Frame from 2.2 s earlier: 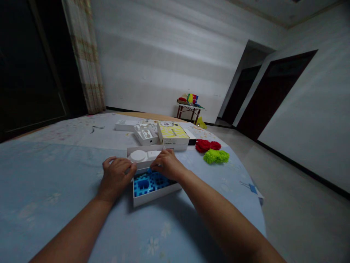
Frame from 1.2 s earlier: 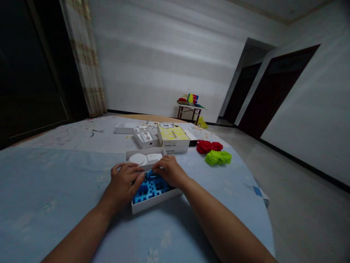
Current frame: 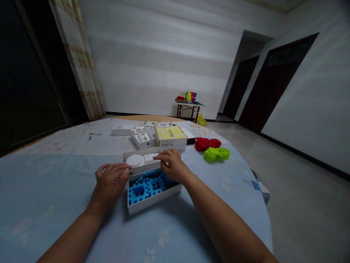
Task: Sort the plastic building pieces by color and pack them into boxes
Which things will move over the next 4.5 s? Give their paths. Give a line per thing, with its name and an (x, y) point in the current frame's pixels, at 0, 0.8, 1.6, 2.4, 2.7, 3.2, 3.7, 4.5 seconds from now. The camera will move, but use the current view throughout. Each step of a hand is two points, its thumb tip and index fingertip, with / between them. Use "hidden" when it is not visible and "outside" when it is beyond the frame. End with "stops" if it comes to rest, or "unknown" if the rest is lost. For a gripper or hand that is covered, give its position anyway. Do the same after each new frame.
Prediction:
white molded insert: (142, 160) (142, 160) (142, 160) (141, 161) (140, 162) (140, 162) (139, 159) (141, 143)
left hand: (130, 174)/(133, 174) (141, 176)/(148, 175) (115, 167)/(121, 165) (118, 169)/(121, 165) (119, 170)/(122, 166) (120, 170)/(122, 165) (119, 170)/(122, 165) (114, 169)/(123, 164)
right hand: (162, 165)/(153, 160) (171, 168)/(160, 168) (180, 162)/(177, 160) (145, 160)/(142, 154) (137, 168)/(134, 157) (134, 170)/(133, 157) (133, 167)/(132, 154) (141, 143)/(142, 132)

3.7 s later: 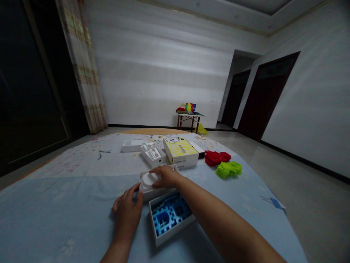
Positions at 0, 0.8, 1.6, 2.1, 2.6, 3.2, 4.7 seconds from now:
white box of blue pieces: (172, 217) (172, 217) (172, 217) (172, 217) (172, 217) (172, 217) (179, 221)
white molded insert: (156, 178) (160, 163) (169, 188) (176, 206) (175, 207) (178, 204) (178, 202)
left hand: (140, 192)/(141, 186) (136, 191)/(142, 185) (136, 191)/(142, 185) (137, 191)/(142, 185) (137, 191)/(142, 185) (145, 189)/(147, 181) (158, 224)/(157, 182)
right hand: (153, 188)/(149, 173) (162, 163)/(162, 151) (171, 191)/(163, 175) (177, 216)/(165, 198) (175, 218)/(164, 198) (194, 184)/(191, 171) (199, 223)/(190, 179)

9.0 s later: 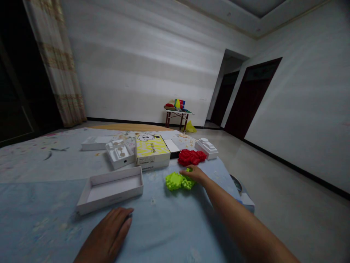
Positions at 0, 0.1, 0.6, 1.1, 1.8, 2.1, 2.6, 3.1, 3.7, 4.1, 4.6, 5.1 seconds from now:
white phone box base: (120, 158) (120, 158) (120, 158) (120, 158) (119, 159) (115, 161) outside outside outside outside (76, 261) (111, 225)
white insert with brown patches: (120, 151) (120, 151) (120, 151) (120, 151) (118, 153) (115, 155) outside outside (46, 261) (45, 262) (38, 193) (52, 202)
stack of lime green building pieces: hidden (169, 186) (153, 196) (153, 200) stops
cluster of lime green building pieces: hidden (184, 183) (171, 193) (174, 191) stops
left hand: (128, 226)/(133, 214) (128, 225)/(133, 212) (124, 218)/(128, 202) (114, 218)/(121, 202) (117, 165)/(117, 161) (107, 167)/(105, 167) (15, 231)/(16, 232) (94, 258)/(95, 234) outside/(45, 247) outside/(41, 251) outside (31, 220)/(14, 207)

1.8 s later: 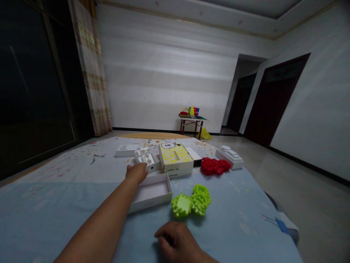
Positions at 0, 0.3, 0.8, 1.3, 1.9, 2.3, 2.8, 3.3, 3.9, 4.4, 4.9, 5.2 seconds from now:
white phone box base: (147, 164) (144, 166) (69, 220) outside outside outside (123, 261) (147, 230) (151, 225) (149, 226) stops
white insert with brown patches: (146, 159) (144, 160) (67, 205) (95, 256) (103, 248) (102, 247) (97, 189) (101, 198) (100, 204) (96, 210) stops
left hand: (148, 170)/(147, 166) (139, 171)/(138, 171) (87, 219)/(86, 220) (146, 252)/(141, 231) outside/(103, 237) outside/(102, 239) (78, 213)/(75, 191) (90, 212)/(79, 200) (106, 216)/(109, 209) (123, 218)/(125, 216) (124, 217)/(124, 223) (124, 217)/(124, 223)
right hand: (163, 243)/(154, 238) (162, 242)/(154, 238) (163, 242)/(156, 240) (166, 239)/(161, 229) outside/(140, 246) outside/(140, 254) outside/(162, 261) (181, 238)/(176, 232) (182, 229)/(178, 223) (182, 228)/(177, 220) stops

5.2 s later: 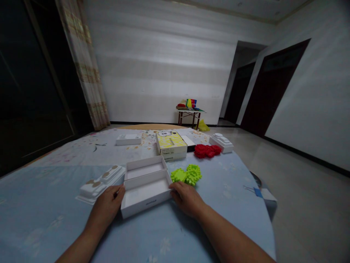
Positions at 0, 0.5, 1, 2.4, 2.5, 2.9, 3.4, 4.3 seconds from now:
white phone box base: (146, 194) (148, 197) (144, 199) (148, 203) stops
stack of lime green building pieces: (178, 176) (178, 176) (176, 179) (136, 203) stops
right hand: (173, 194)/(169, 189) (184, 179)/(183, 170) (178, 191)/(171, 167) (136, 216)/(133, 184) (136, 214)/(134, 183) (152, 199)/(150, 187) (148, 207)/(146, 194) (153, 206)/(150, 197)

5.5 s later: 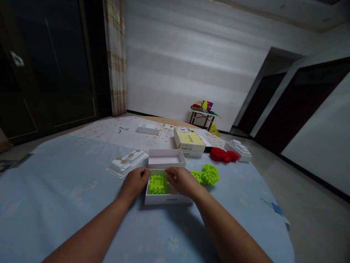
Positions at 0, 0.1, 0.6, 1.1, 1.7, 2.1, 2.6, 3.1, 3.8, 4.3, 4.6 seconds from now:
right hand: (168, 176)/(165, 175) (166, 178)/(166, 180) (160, 185)/(161, 189) (176, 171)/(174, 164) (208, 181)/(213, 165) (209, 180)/(209, 167) (207, 183)/(205, 167) (208, 185)/(204, 165) (212, 186)/(211, 166) (206, 183)/(206, 166) (207, 182)/(206, 165)

